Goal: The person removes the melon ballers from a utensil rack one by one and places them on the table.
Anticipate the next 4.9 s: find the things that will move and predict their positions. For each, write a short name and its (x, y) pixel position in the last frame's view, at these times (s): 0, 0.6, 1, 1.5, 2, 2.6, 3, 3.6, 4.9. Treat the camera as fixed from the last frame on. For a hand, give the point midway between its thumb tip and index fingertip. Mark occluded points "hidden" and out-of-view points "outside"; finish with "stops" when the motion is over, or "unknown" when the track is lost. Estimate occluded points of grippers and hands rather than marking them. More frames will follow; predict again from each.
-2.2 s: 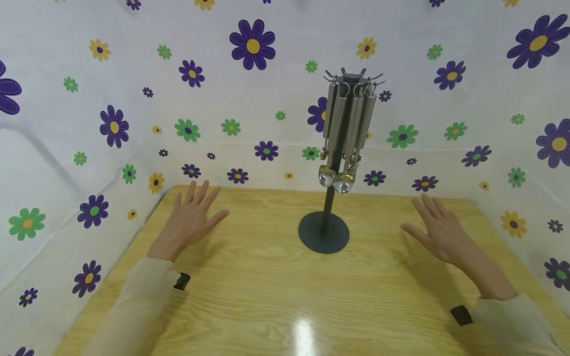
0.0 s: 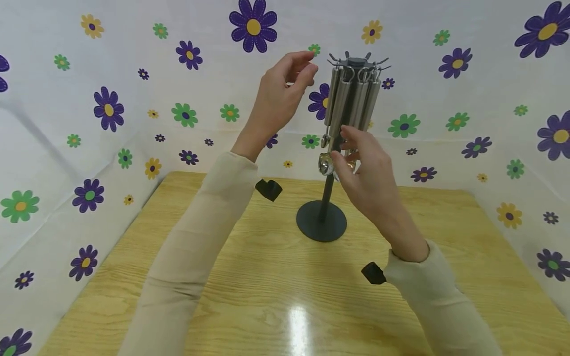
steel melon baller: (337, 122) (337, 122) (337, 122) (329, 122) (325, 128) (320, 144) (331, 179) (364, 217) (359, 221)
left hand: (314, 69) (334, 66) (336, 67) (332, 70) stops
right hand: (337, 143) (337, 142) (336, 139) (330, 125) (322, 127) (318, 145) (328, 179) (360, 211) (356, 215)

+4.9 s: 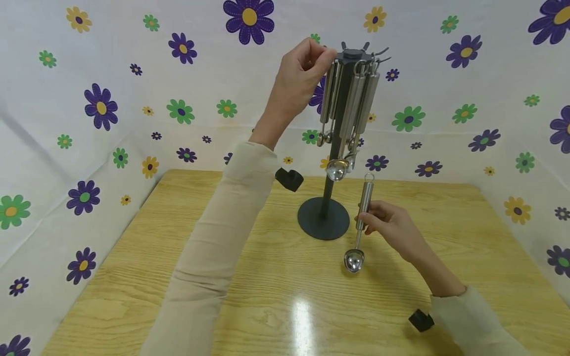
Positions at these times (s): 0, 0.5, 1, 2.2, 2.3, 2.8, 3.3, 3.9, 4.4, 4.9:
right hand: (359, 213) (364, 207) (361, 205) (358, 212) (358, 211) (362, 208) (365, 196) (362, 173) (364, 150) (356, 134)

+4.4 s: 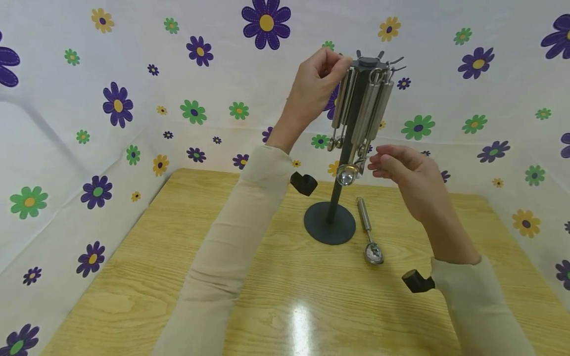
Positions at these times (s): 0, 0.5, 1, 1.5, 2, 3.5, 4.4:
steel melon baller: (361, 128) (361, 128) (352, 126) (353, 135) (359, 138) (412, 202) (395, 228)
right hand: (376, 155) (368, 139) (356, 134) (351, 131) (354, 128) (407, 193) (391, 213)

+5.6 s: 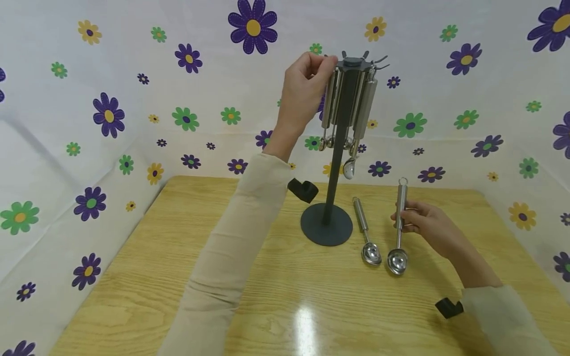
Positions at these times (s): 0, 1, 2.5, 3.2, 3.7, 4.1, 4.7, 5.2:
steel melon baller: (400, 224) (380, 228) (368, 231) stops
right hand: (396, 208) (380, 212) (374, 203) (366, 164) (370, 129) (363, 125) (352, 126) (356, 126)

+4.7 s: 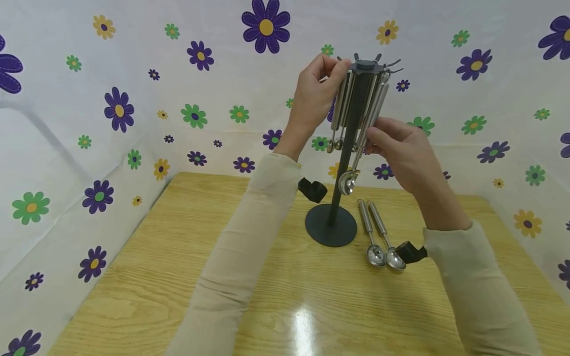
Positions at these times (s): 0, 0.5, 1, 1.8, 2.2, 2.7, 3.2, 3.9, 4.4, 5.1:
steel melon baller: (368, 132) (375, 133) (389, 132) (400, 187) (390, 215) (385, 236) (401, 237) (421, 234) (419, 229) (410, 229)
right hand: (363, 127) (367, 127) (382, 129) (392, 180) (384, 208) (379, 224) (394, 225) (412, 220) (413, 214) (403, 213)

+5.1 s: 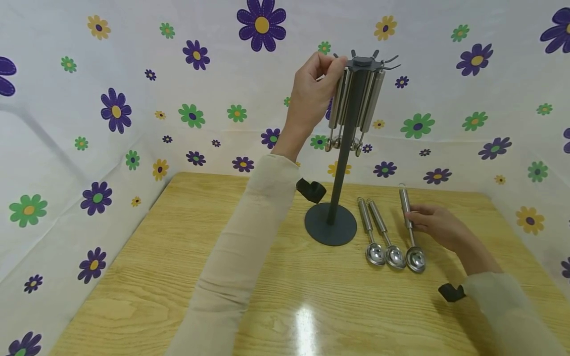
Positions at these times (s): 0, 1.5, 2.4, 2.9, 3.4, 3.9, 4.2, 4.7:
steel melon baller: (410, 227) (397, 232) stops
small steel melon baller: (368, 116) (368, 116) (368, 116) (368, 116) (367, 114) (369, 115) (376, 116) (383, 121)
left hand: (341, 72) (340, 71) (341, 72) (341, 71) (342, 67) (356, 69) stops
right hand: (403, 211) (394, 216) (391, 154) (378, 109) (364, 104) (362, 105) (365, 110) (372, 115)

